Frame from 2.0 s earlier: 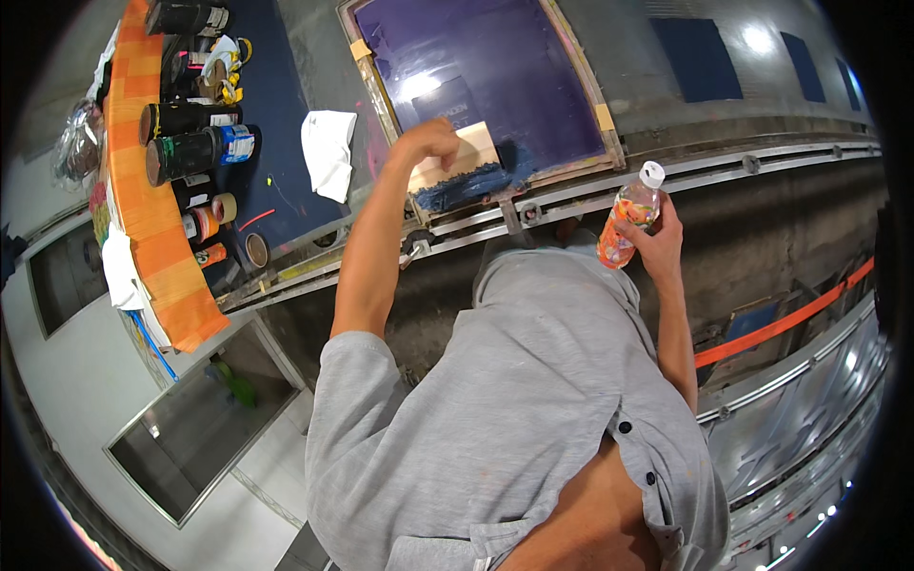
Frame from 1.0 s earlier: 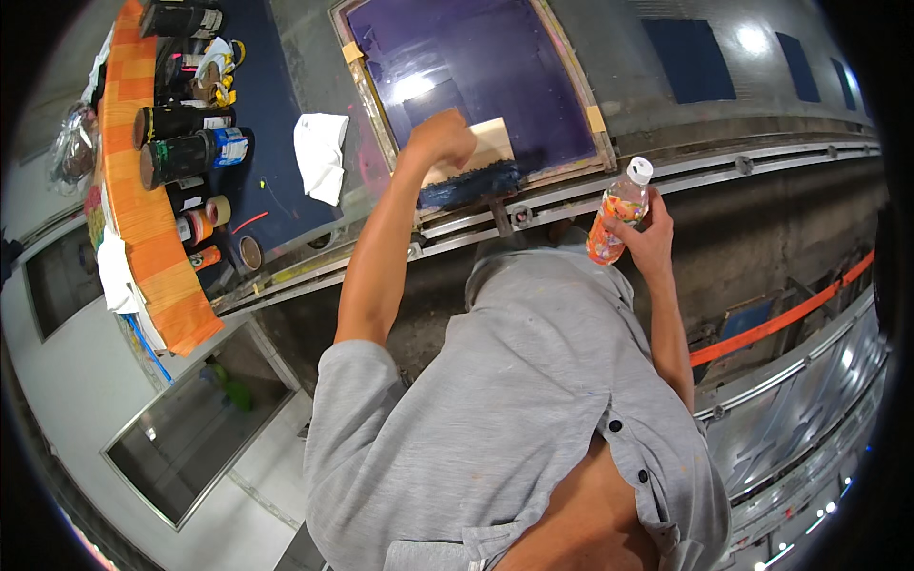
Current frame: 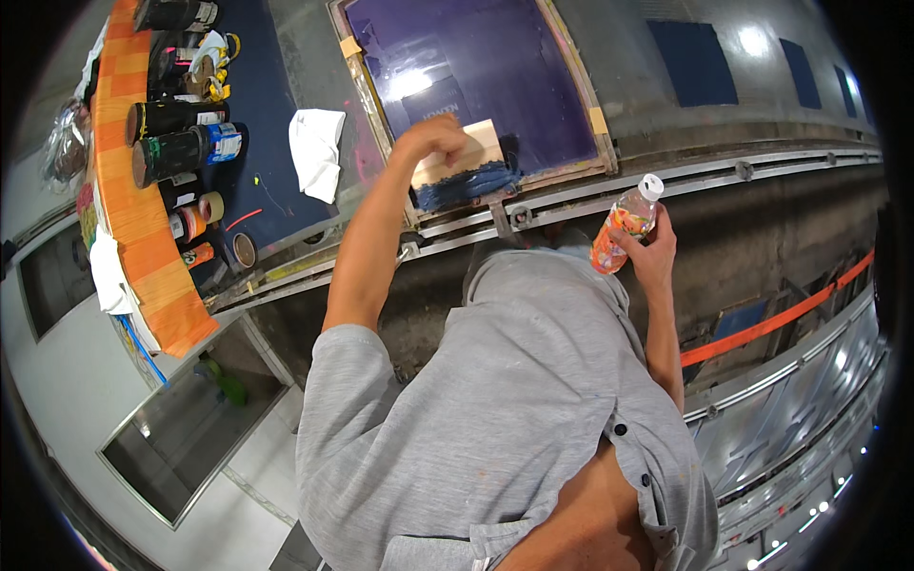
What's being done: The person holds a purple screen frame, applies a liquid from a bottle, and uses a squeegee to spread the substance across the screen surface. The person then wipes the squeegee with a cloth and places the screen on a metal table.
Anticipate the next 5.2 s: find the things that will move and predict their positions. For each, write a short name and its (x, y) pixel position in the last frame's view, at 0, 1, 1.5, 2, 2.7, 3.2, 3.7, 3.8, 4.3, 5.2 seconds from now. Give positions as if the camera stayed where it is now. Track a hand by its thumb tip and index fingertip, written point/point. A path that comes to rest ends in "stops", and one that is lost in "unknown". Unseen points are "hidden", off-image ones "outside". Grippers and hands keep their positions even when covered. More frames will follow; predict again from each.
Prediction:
purple screen printing frame: (471, 83) (471, 83) (471, 83) (471, 83) (471, 83) (471, 83) (471, 83) (471, 83) (470, 74) (791, 55)
wooden squeegee with blue ink: (463, 161) (474, 156) (480, 179) (366, 259) (346, 393) (310, 355) (267, 307) (272, 284) (369, 211) (651, 79)
plastic bottle with orange label: (626, 224) (637, 228) (632, 214) (536, 210) (220, 222) (224, 221) (224, 221) (224, 221) (224, 221) hidden
white cloth: (316, 151) (316, 151) (316, 151) (316, 151) (316, 151) (312, 148) (375, 277) (584, 282) (607, 174) (830, 264)
left hand: (450, 159)/(452, 144) (465, 145)/(465, 139) (469, 198)/(470, 175) (375, 285)/(361, 255) (349, 402)/(344, 389) (311, 362)/(307, 348) (257, 323)/(261, 289) (256, 303)/(255, 257) (343, 199)/(368, 170) (689, 51)/(668, 36)
right hand: (616, 230)/(637, 201) (626, 229)/(647, 201) (624, 210)/(643, 172) (545, 183)/(554, 132) (237, 207)/(232, 181) (336, 157)/(332, 148) (467, 208)/(458, 207) (715, 195)/(677, 183) (589, 138)/(597, 138) (827, 227)/(829, 196)

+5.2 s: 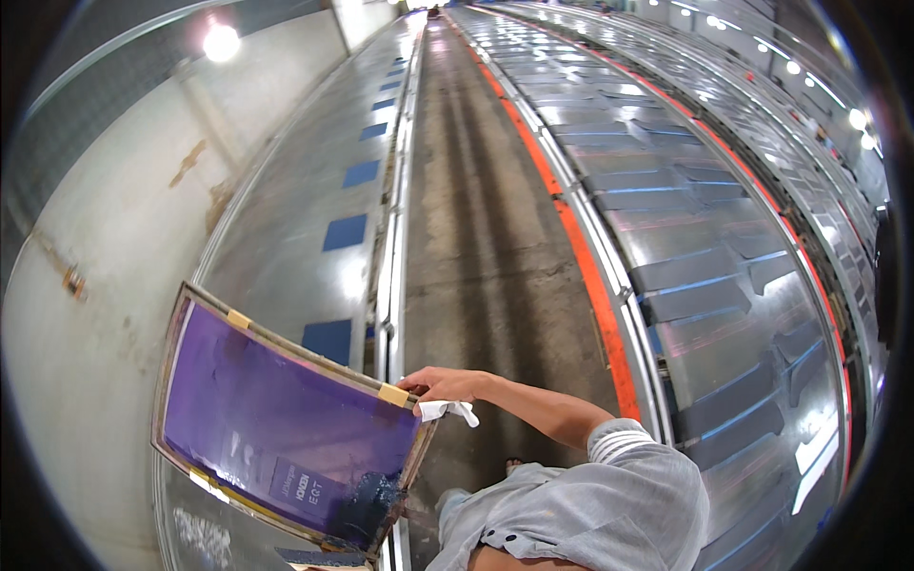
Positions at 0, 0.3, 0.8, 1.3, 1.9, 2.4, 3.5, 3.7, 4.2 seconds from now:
purple screen printing frame: (290, 421) (361, 283) (471, 151) (452, 108) (448, 75) (428, 67) (399, 77) stops
wooden squeegee with blue ink: (323, 560) (336, 413) (418, 211) (417, 136) (420, 90) (413, 79) (406, 71) (404, 74) (401, 81)
white cloth: (447, 413) (507, 306) (550, 195) (520, 126) (488, 88) (470, 65) (429, 63) stops
left hand: (300, 538)/(301, 523) (308, 419)/(312, 407) (393, 215)/(409, 213) (397, 148)/(408, 148) (408, 97)/(416, 98) (402, 86)/(407, 88) (400, 78)/(400, 84) (398, 81)/(399, 85) (395, 89)/(399, 93)
right hand: (415, 414)/(394, 396) (480, 292)/(462, 278) (546, 190)/(544, 187) (511, 127)/(508, 128) (490, 86)/(488, 87) (465, 66)/(463, 68) (423, 65)/(421, 68) stops

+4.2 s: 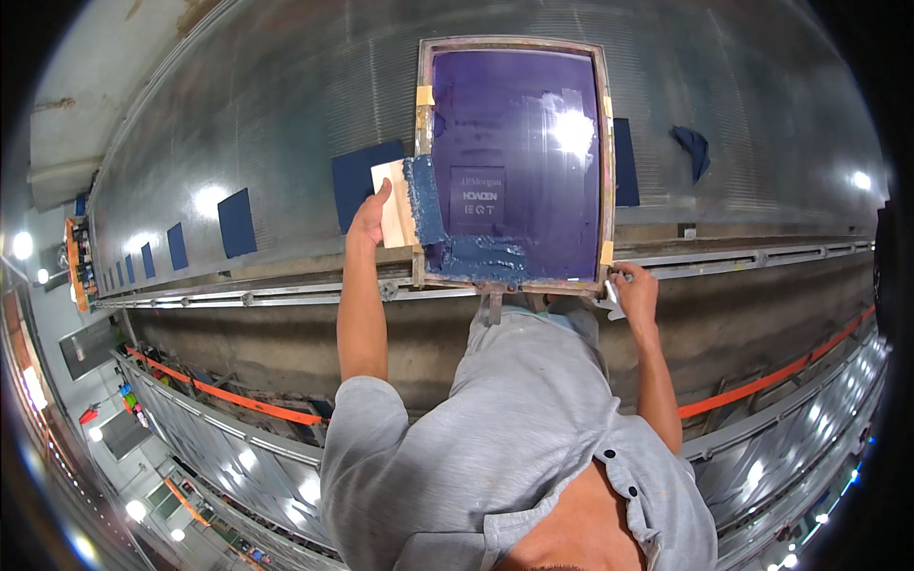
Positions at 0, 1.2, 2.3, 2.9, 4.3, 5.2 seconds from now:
purple screen printing frame: (514, 161) (533, 152) stops
wooden squeegee with blue ink: (407, 201) (417, 186) (443, 183) stops
white cloth: (613, 298) (743, 281) (824, 185) stops
navy fabric piece: (691, 148) (691, 148) (711, 144) (775, 196) (765, 195) (738, 137)
left hand: (387, 179)/(407, 187) (397, 157)/(398, 166) (687, 146)/(683, 149) (754, 198)/(746, 197) (732, 184)/(728, 180) (715, 144)/(703, 135)
right hand: (617, 276)/(620, 264) (786, 256)/(781, 258) (766, 203)/(760, 197) (764, 187)/(759, 187) (773, 203)/(766, 196) (756, 153)/(755, 143)

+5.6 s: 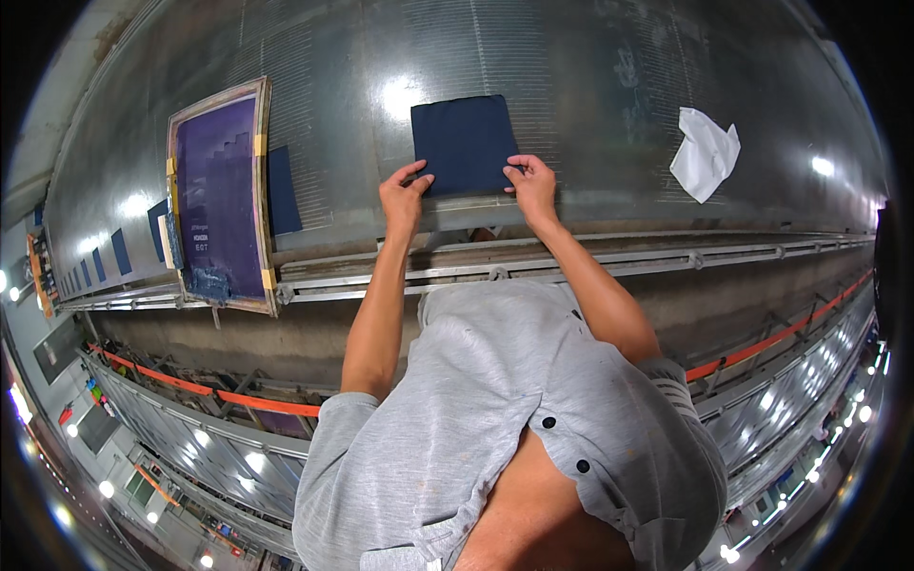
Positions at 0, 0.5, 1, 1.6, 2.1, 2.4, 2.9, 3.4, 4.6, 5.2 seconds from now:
white cloth: (704, 154) (704, 154) (704, 154) (704, 154) (704, 154) (704, 154) (704, 154) (702, 160) (662, 170) (728, 93)
left hand: (431, 180)/(424, 163) (434, 190)/(426, 175) (423, 188)/(413, 175) (478, 165)/(439, 126) (526, 173)/(493, 124) (540, 188)/(515, 134) (474, 148)/(443, 112) (665, 185)/(664, 190) (632, 180)/(627, 176) (700, 79)/(678, 63)
right hand: (506, 168)/(508, 159) (507, 185)/(509, 177) (528, 183)/(527, 184) (507, 120)/(507, 115) (504, 114)/(511, 104) (548, 144)/(553, 140) (661, 223)/(657, 222) (690, 191)/(688, 190) (690, 192)/(680, 187) (779, 117)/(761, 108)

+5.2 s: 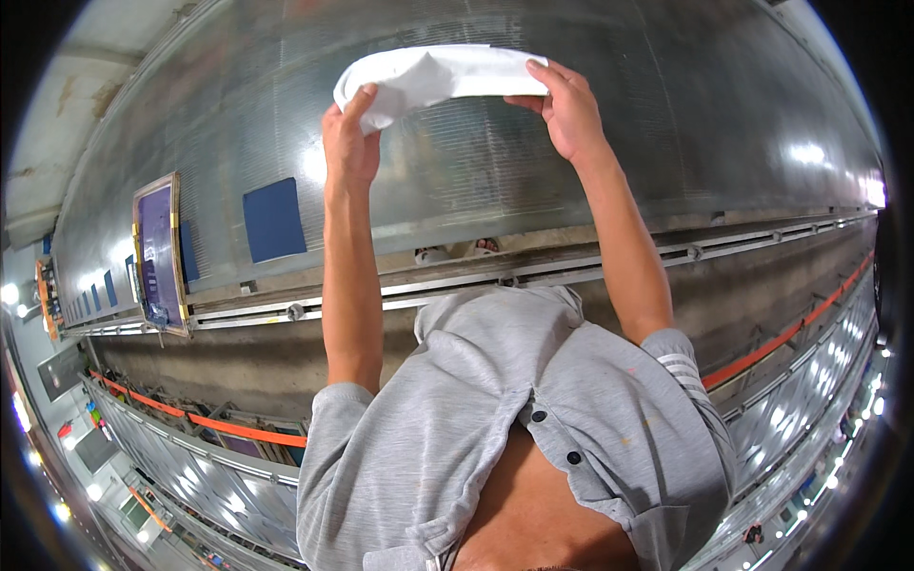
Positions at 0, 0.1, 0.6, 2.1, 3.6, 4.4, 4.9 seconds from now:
white cloth: (440, 77) (450, 92) (468, 143) (460, 150) (475, 149) stops
left hand: (373, 88)/(375, 82) (398, 125)/(401, 124) (431, 195)/(430, 196) (527, 186)/(505, 139) (533, 268)/(537, 245) (221, 356)/(229, 344) (149, 360)/(155, 353)
right hand: (535, 63)/(514, 66) (532, 101)/(517, 102) (525, 181)/(523, 186) (538, 212)/(537, 214) (596, 302)/(588, 301) (269, 248)/(274, 250) (208, 270)/(218, 257)

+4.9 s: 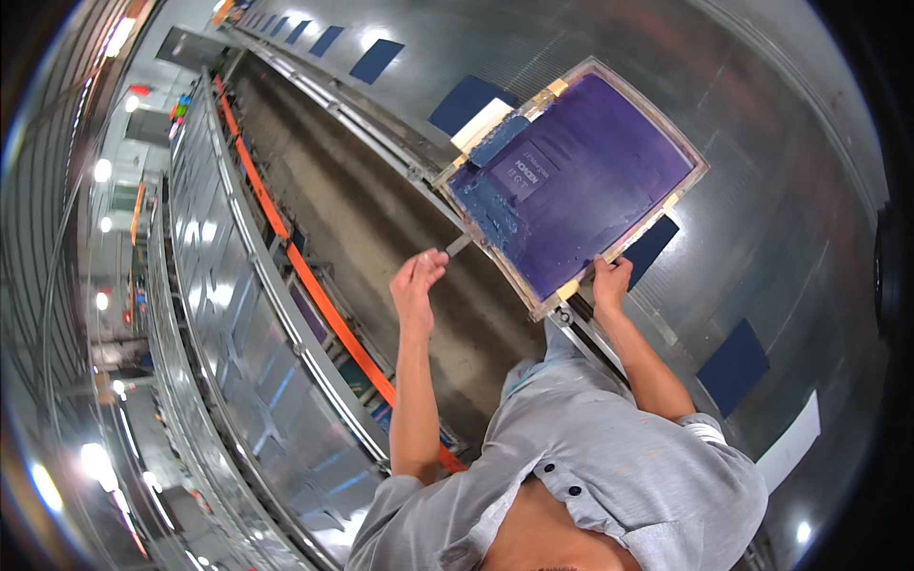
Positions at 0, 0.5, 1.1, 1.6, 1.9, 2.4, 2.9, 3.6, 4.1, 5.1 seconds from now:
purple screen printing frame: (574, 186) (567, 176) (601, 200) (767, 389) (800, 443) (822, 449) (811, 447) (797, 437) (793, 446) (791, 448)
wooden squeegee with blue ink: (490, 131) (475, 134) (472, 108) (643, 294) (724, 402) (757, 418) (754, 433) (755, 449) (744, 481) (745, 475)
left hand: (422, 256)/(434, 252) (463, 115)/(467, 124) (453, 90)/(465, 86) (650, 272)/(679, 296) (735, 374)/(746, 376) (758, 401)/(764, 399) (749, 415)/(752, 406) (753, 447)/(741, 426) (741, 476)/(750, 456) (759, 452)/(756, 444)
right hand: (598, 259)/(614, 260) (589, 239)/(605, 257) (622, 275)/(655, 274) (742, 461)/(753, 465) (769, 492)/(777, 494) (811, 472)/(819, 471) (802, 462)/(811, 459) stops

